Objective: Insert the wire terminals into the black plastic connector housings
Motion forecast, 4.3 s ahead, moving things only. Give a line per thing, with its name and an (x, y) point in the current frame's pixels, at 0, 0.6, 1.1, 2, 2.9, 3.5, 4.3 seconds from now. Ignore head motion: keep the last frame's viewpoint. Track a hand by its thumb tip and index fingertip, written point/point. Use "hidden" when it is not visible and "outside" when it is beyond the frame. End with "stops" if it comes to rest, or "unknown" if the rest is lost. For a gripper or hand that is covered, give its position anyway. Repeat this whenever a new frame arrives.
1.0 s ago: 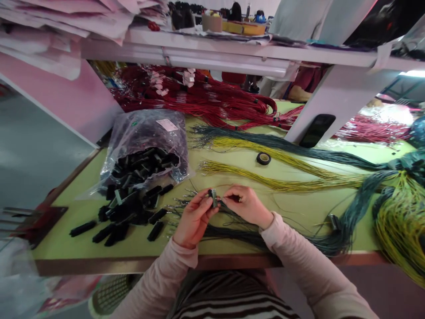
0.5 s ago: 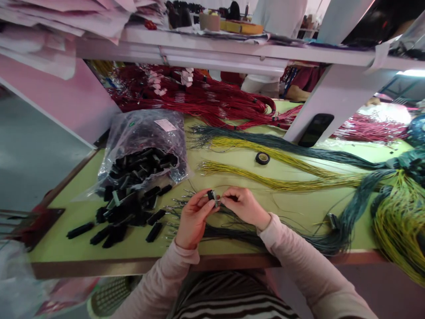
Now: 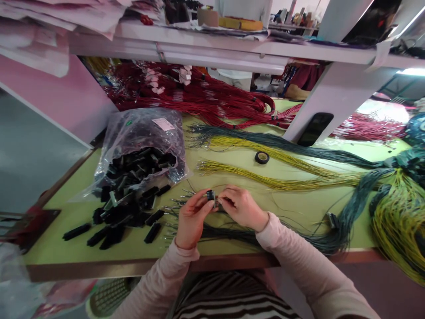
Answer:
black connector housing: (211, 197) (212, 197) (211, 197) (338, 222) (331, 224) stops
black connector housing: (152, 233) (152, 233) (152, 233) (152, 233) (148, 236) (182, 221) (198, 217)
dark green wire: hidden hidden hidden hidden (217, 200) (189, 200) (205, 217)
left hand: (213, 203)/(209, 191) (213, 204)/(208, 191) (213, 203)/(208, 191) (231, 217)/(232, 200) (151, 237)/(154, 224) (179, 221)/(183, 205) (196, 217)/(200, 205)
right hand: (220, 199)/(220, 205) (219, 201)/(217, 207) (219, 201)/(217, 206) (330, 219)/(334, 214) (220, 201)/(218, 203) (193, 206)/(183, 203) (204, 220)/(200, 227)

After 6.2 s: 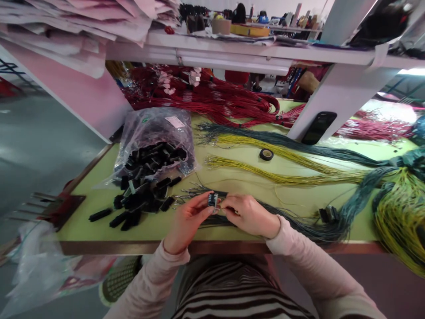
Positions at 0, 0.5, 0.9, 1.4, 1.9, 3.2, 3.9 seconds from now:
black connector housing: (213, 200) (215, 198) (214, 201) (204, 206) (198, 197) (214, 195) (214, 191)
yellow wire: hidden hidden hidden hidden (215, 178) (222, 196) (221, 195)
left hand: (214, 208)/(213, 193) (215, 207)/(211, 193) (213, 205)/(211, 196) (205, 210)/(203, 203) (200, 200)/(198, 192) (213, 199)/(211, 187) (215, 199)/(211, 187)
right hand: (225, 210)/(224, 216) (222, 206)/(220, 212) (223, 206)/(220, 211) (215, 202)/(214, 206) (216, 180)/(215, 182) (225, 198)/(223, 202) (220, 198)/(220, 203)

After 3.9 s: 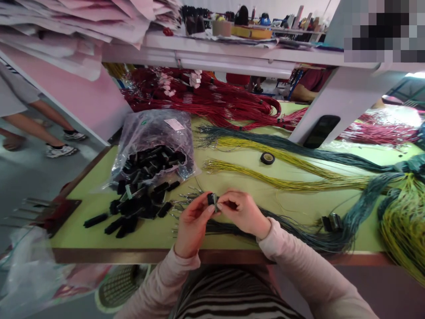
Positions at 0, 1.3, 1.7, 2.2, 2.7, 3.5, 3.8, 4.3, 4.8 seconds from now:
black connector housing: (212, 201) hidden (318, 208) stops
black connector housing: (164, 209) (162, 208) (160, 210) (159, 212) (160, 212) (202, 211) stops
dark green wire: hidden hidden hidden (203, 203) (185, 206) (211, 210) (212, 214) stops
left hand: (214, 207)/(209, 194) (167, 204)/(167, 200) (160, 212)/(166, 204) (161, 215)/(164, 204) (156, 215)/(160, 197) (201, 213)/(199, 203) (200, 214)/(199, 205) stops

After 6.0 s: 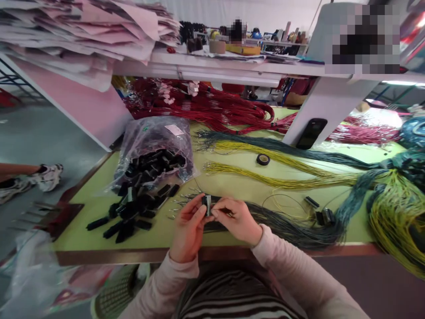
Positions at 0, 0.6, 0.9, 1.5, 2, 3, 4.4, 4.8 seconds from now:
black connector housing: (207, 206) (205, 193) (201, 196) (204, 198) (206, 200) (208, 200) (209, 198) (311, 203)
yellow wire: hidden hidden (207, 174) (212, 192) (214, 199) (214, 199) (215, 203) hidden
left hand: (204, 207)/(202, 196) (203, 195)/(202, 189) (201, 196)/(199, 192) (201, 200)/(200, 191) (204, 202)/(202, 192) (208, 204)/(204, 193) (210, 204)/(207, 193) (179, 194)/(179, 188)
right hand: (215, 208)/(213, 214) (223, 182)/(221, 185) (208, 180)/(206, 184) (213, 194)/(213, 198) (216, 201)/(215, 205) (216, 202)/(213, 206) (216, 209)/(216, 207) (313, 204)/(317, 201)

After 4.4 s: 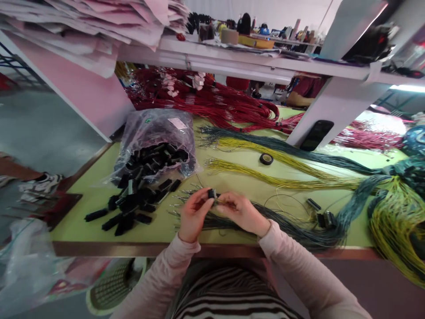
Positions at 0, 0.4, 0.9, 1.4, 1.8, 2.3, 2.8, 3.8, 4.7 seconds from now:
black connector housing: (212, 195) (315, 205) hidden hidden hidden hidden hidden hidden hidden
black connector housing: (175, 185) (177, 187) (166, 185) (180, 199) (178, 200) (201, 201) (203, 200) (204, 200) (206, 206)
dark green wire: hidden hidden hidden (201, 203) (195, 183) (209, 203) (211, 204) (210, 207) (213, 212)
left hand: (213, 201)/(210, 190) (180, 189)/(180, 183) (169, 189)/(167, 184) (179, 201)/(179, 194) (180, 204)/(181, 193) (200, 206)/(203, 194) (202, 204)/(204, 193) (204, 207)/(202, 196) (205, 212)/(204, 201)
right hand: (220, 206)/(219, 205) (317, 206)/(321, 203) (226, 216)/(227, 221) (208, 203)/(202, 205) (196, 188)/(193, 190) (209, 207)/(207, 210) (213, 207)/(212, 211) (212, 211)/(209, 211) (215, 213)/(214, 217)

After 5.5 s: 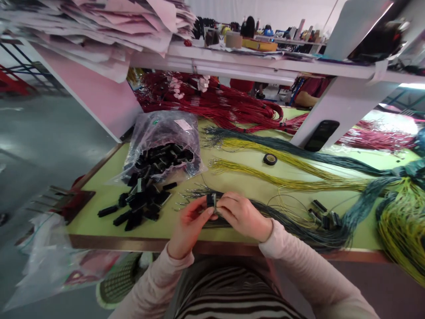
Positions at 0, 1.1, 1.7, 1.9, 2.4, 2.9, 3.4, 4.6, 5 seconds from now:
black connector housing: (212, 203) (215, 203) (215, 203) (216, 203) (216, 202) (206, 187) (212, 191) (219, 193) (218, 192)
yellow wire: hidden hidden hidden hidden hidden (215, 164) (222, 185) (225, 192) (224, 192)
left hand: (212, 211)/(210, 199) (215, 211)/(210, 201) (215, 209)/(211, 199) (215, 209)/(212, 198) (217, 210)/(215, 199) (206, 190)/(205, 184) (212, 193)/(211, 186) (220, 196)/(217, 188) (219, 196)/(216, 187)
right hand: (218, 210)/(217, 215) (223, 210)/(219, 215) (223, 209)/(221, 214) (222, 209)/(220, 213) (223, 210)/(222, 214) (217, 171)/(214, 168) (222, 187)/(220, 189) (224, 196)/(226, 201) (225, 193)/(224, 196)

